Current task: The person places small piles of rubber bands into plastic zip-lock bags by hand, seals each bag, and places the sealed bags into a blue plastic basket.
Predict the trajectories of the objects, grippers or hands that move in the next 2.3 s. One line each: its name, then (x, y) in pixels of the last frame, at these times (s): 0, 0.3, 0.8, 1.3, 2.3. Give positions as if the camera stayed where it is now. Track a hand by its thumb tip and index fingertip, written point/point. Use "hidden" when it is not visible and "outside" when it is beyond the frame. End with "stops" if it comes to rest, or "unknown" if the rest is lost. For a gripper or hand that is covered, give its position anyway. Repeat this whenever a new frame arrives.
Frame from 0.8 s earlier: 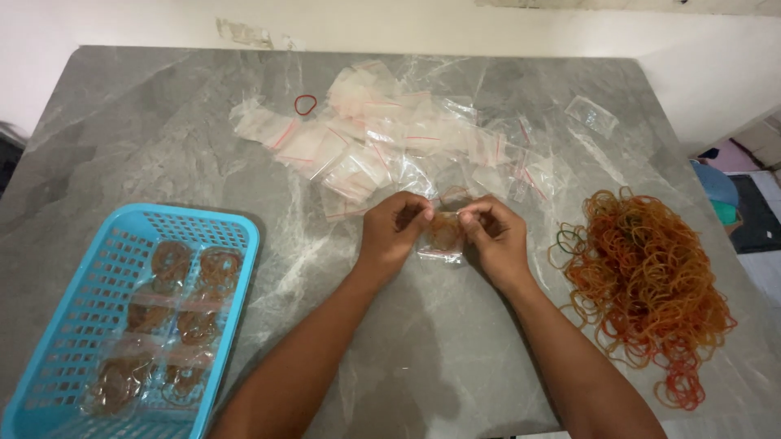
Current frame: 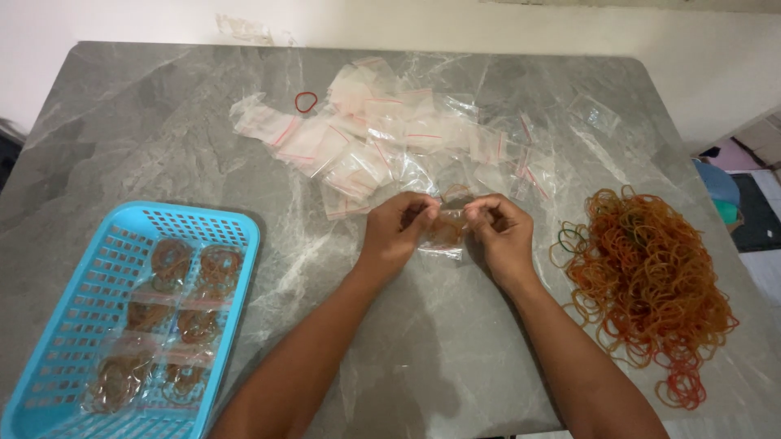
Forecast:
small zip-lock bag of rubber bands: (444, 233) (441, 236) (442, 238) (435, 239) (449, 249)
left hand: (437, 207)/(437, 208) (433, 210)/(431, 210) (432, 208)/(432, 210) (436, 215)/(429, 215) (452, 232)/(450, 218)
right hand: (468, 210)/(469, 206) (464, 211)/(464, 208) (464, 213)/(462, 213) (455, 219)/(455, 211) (444, 240)/(445, 224)

